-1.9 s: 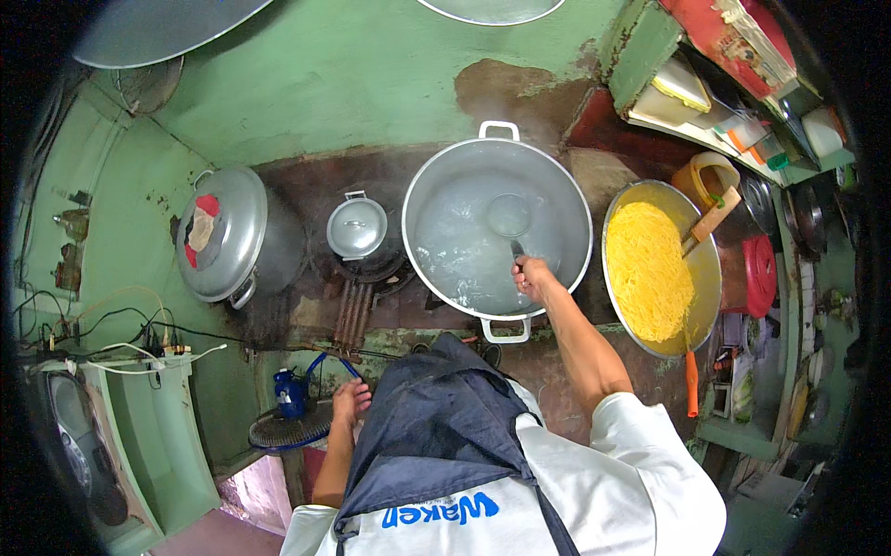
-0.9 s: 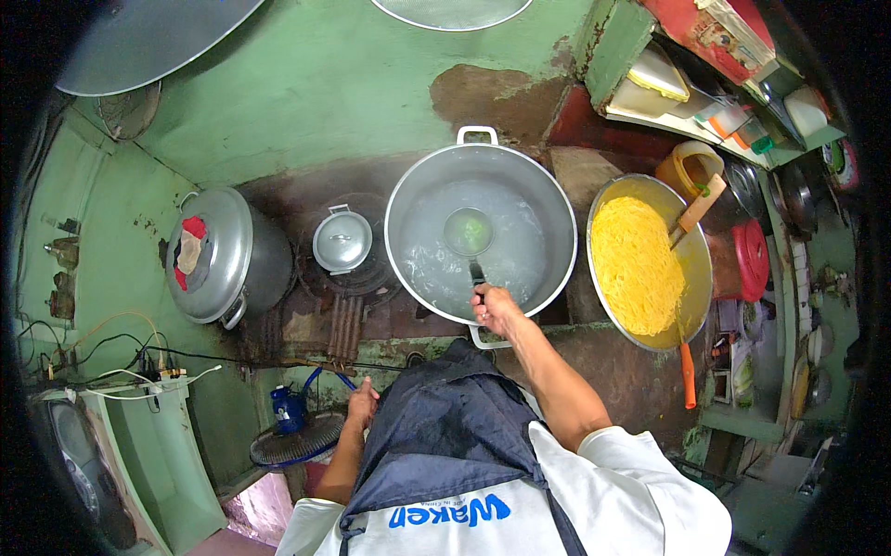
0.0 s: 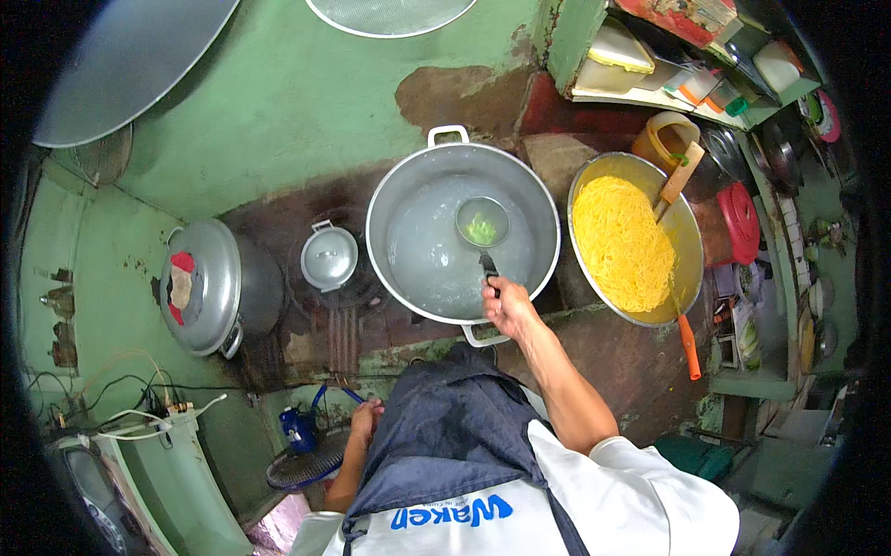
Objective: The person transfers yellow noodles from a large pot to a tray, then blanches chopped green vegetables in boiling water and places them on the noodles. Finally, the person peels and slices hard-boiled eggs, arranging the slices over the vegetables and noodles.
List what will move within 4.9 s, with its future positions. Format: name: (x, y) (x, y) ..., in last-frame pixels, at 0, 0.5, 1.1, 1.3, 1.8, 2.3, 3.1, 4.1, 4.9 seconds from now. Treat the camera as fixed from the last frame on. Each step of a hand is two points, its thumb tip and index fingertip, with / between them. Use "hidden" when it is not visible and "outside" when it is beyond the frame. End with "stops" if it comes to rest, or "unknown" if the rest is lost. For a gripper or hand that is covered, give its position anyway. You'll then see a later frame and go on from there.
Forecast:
mesh strainer with black handle: (482, 227) (444, 249) (483, 238) (477, 234) (482, 232) (483, 230) (479, 233) (494, 256) (487, 258)
portion of chopped green vegetables: (480, 229) (445, 249) (468, 236) (475, 232) (481, 227) (483, 225) (476, 235) (491, 257) (482, 258)
left hand: (371, 398)/(378, 400) (371, 389)/(377, 390) (371, 397)/(377, 399) (380, 404)/(383, 405) (377, 395)/(381, 395) (378, 397)/(380, 395) (378, 391)/(384, 392) (387, 387)/(392, 388) (424, 398)/(429, 398)
right hand: (491, 280)/(486, 283) (448, 294)/(441, 296) (492, 276)/(488, 280) (485, 281)/(482, 285) (488, 280)/(485, 283) (488, 280)/(487, 285) (501, 291)/(498, 297) (523, 312)/(516, 317) (524, 312)/(516, 317)

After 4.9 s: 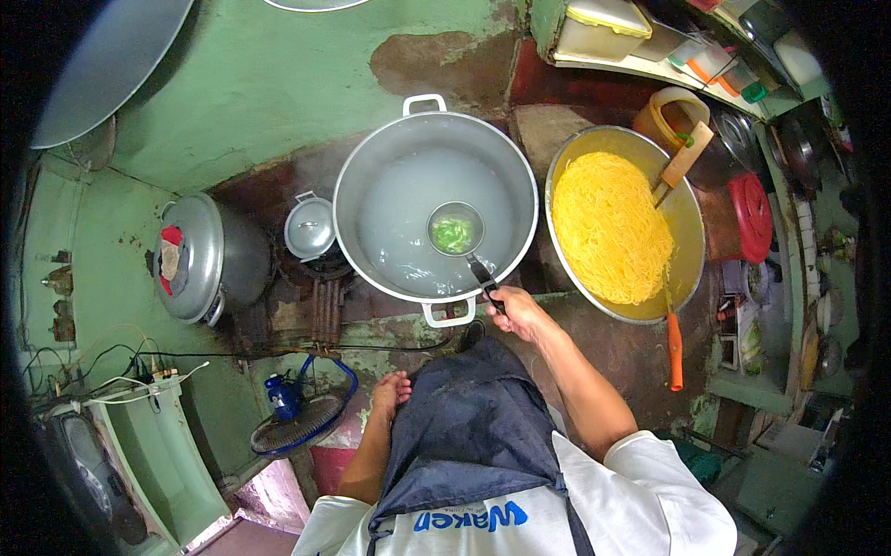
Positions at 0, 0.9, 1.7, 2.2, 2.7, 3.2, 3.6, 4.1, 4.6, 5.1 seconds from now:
mesh strainer with black handle: (457, 234) (456, 234) (444, 236) (456, 213) (826, 203) (828, 363) (814, 390) (834, 377) (821, 272) (815, 168)
portion of chopped green vegetables: (451, 234) (463, 212) (444, 231) (442, 197) (795, 156) (824, 366) (816, 364) (808, 361) stops
left hand: (397, 373)/(403, 374) (398, 430)/(402, 430) (383, 418)/(390, 420) (500, 327)/(501, 331) (647, 276)/(641, 279) (687, 262)/(682, 269) (720, 277)/(718, 282) (743, 301)/(738, 306) (745, 297)/(739, 298) (771, 270)/(767, 272)
right hand: (493, 294)/(485, 298) (483, 300)/(481, 307) (443, 280)/(444, 294) (483, 295)/(475, 306) (795, 252)/(792, 249) (817, 365)/(815, 369) (792, 395)/(790, 398) (803, 397)/(808, 402) (810, 316)/(809, 315) (813, 190)/(811, 187)

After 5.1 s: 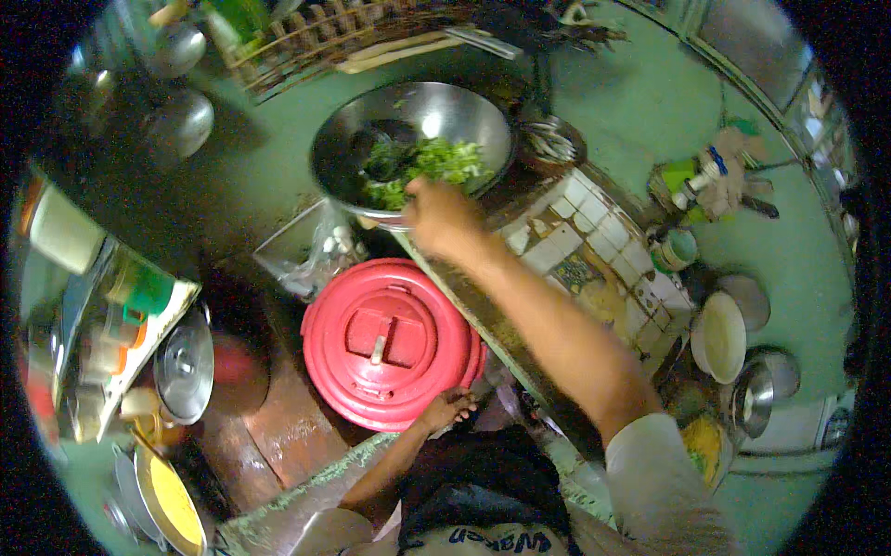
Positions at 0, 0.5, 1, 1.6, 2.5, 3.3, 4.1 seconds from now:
peeled hard-boiled egg: hidden hidden hidden (738, 358) (728, 354) (635, 383) (672, 395)
small knife: hidden hidden (738, 360) (793, 436) (689, 459) (672, 475) hidden
left hand: (471, 401)/(475, 399) (538, 369)/(535, 373) (674, 378)/(669, 383) (742, 356)/(742, 353) (740, 355)/(733, 354) (644, 381)/(640, 377) (676, 407)/(673, 401)
right hand: (414, 214)/(420, 203) (660, 401)/(656, 396) (742, 360)/(744, 358) (781, 442)/(779, 437) (693, 470)/(695, 463) (672, 483)/(678, 477) (708, 431)/(711, 424)

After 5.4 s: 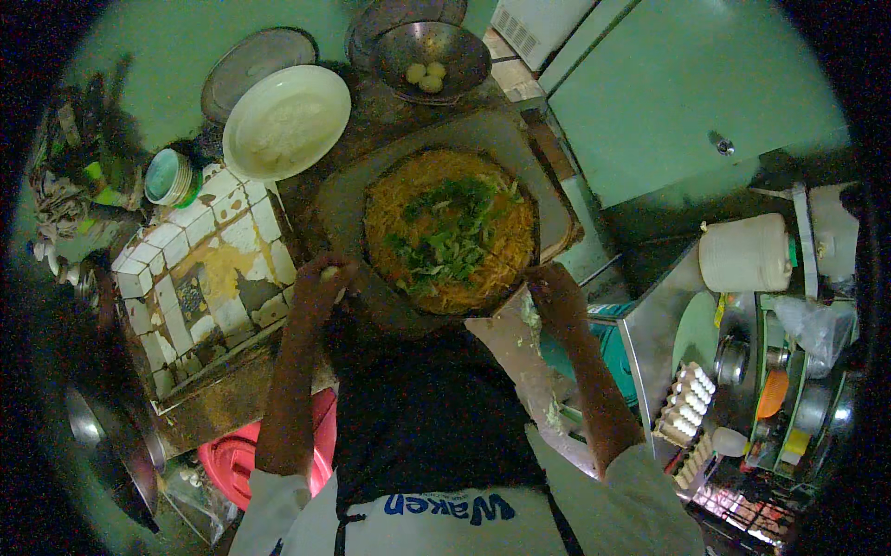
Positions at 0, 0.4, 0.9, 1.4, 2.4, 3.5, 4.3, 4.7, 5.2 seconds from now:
peeled hard-boiled egg: (333, 282) (340, 286) (398, 198) (321, 186) (321, 319) (362, 290) (353, 298) (347, 296) (335, 318)
small knife: (521, 261) (514, 281) (517, 241) (496, 241) (449, 240) (518, 264) (523, 295) (514, 260) (502, 217)
left hand: (354, 266)/(350, 270) (360, 270)/(357, 272) (427, 208)/(411, 196) (348, 184)/(331, 173) (318, 314)/(321, 301) (362, 293)/(364, 268) (351, 300)/(352, 279) (343, 296)/(345, 274) (333, 317)/(332, 293)
right hand: (537, 280)/(536, 268) (530, 299)/(533, 291) (533, 265)/(535, 255) (509, 231)/(504, 212) (477, 261)/(467, 243) (535, 292)/(534, 276) (540, 308)/(527, 294) (519, 266)/(511, 245) (477, 266)/(473, 241)

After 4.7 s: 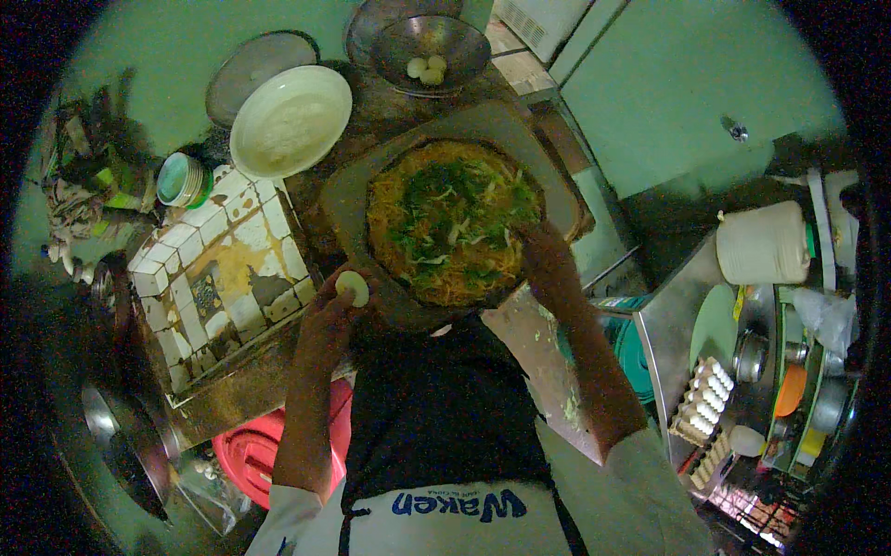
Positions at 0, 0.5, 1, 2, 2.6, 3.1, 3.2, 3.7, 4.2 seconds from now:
portion of chopped green vegetables: (457, 215) (459, 213) (456, 217) (449, 217) (436, 216) (454, 216) stops
peeled hard-boiled egg: (352, 289) (341, 310) (347, 305) (430, 354) (396, 365) (403, 350) (405, 343) (392, 353) (384, 350)
small knife: (522, 251) (509, 207) (495, 165) (526, 223) (516, 164) (550, 168) (549, 171) (540, 188) (533, 187)
left hand: (347, 288)/(351, 267) (338, 310)/(339, 286) (345, 307)/(342, 282) (432, 359)/(414, 336) (396, 372)/(379, 348) (401, 356)/(387, 333) (402, 348)/(390, 327) (390, 357)/(379, 332) (379, 357)/(372, 333)
right hand: (526, 256)/(517, 235) (483, 257)/(479, 233) (526, 183)/(518, 168) (557, 229)/(546, 213) (537, 179)/(533, 169) (569, 184)/(562, 171) (570, 184)/(563, 171) (557, 198)/(550, 185) (559, 202)/(548, 189)

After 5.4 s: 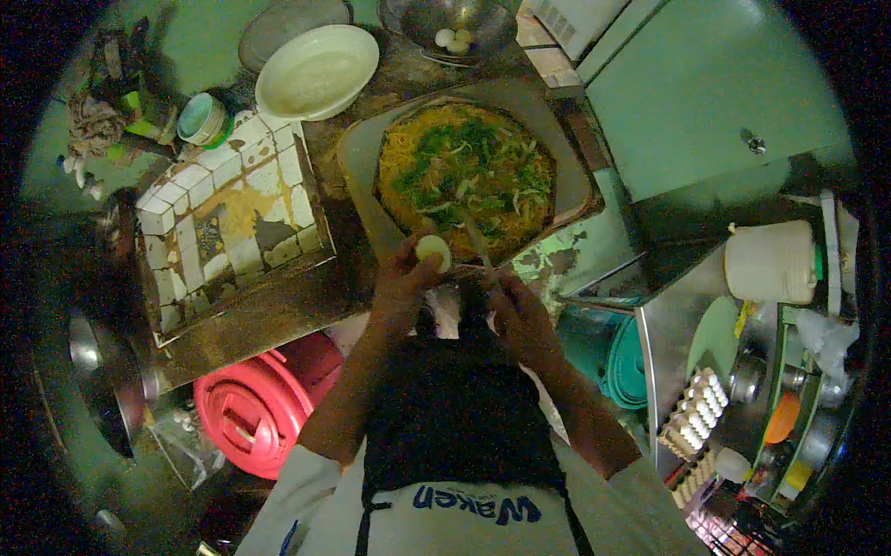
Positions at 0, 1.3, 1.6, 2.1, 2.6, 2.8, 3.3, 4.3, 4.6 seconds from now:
peeled hard-boiled egg: (433, 253) (463, 240) (461, 248) (475, 247) (473, 253) (477, 255) (473, 252) (461, 247) (448, 268)
small knife: (480, 247) (479, 262) (472, 260) (514, 256) (505, 274) (507, 273) (511, 243) (493, 255) (474, 279)
left hand: (435, 256)/(430, 234) (464, 241)/(463, 223) (458, 246)/(456, 225) (475, 236)/(481, 222) (473, 248)/(475, 234) (476, 248)/(481, 237) (475, 245)/(468, 235) (464, 232)/(461, 229) (449, 256)/(445, 246)
right hand: (498, 293)/(494, 287) (489, 296)/(485, 279) (482, 287)/(480, 275) (528, 280)/(526, 259) (523, 302)/(517, 281) (525, 298)/(518, 279) (532, 267)/(522, 258) (507, 285)/(501, 276) (489, 311)/(488, 296)

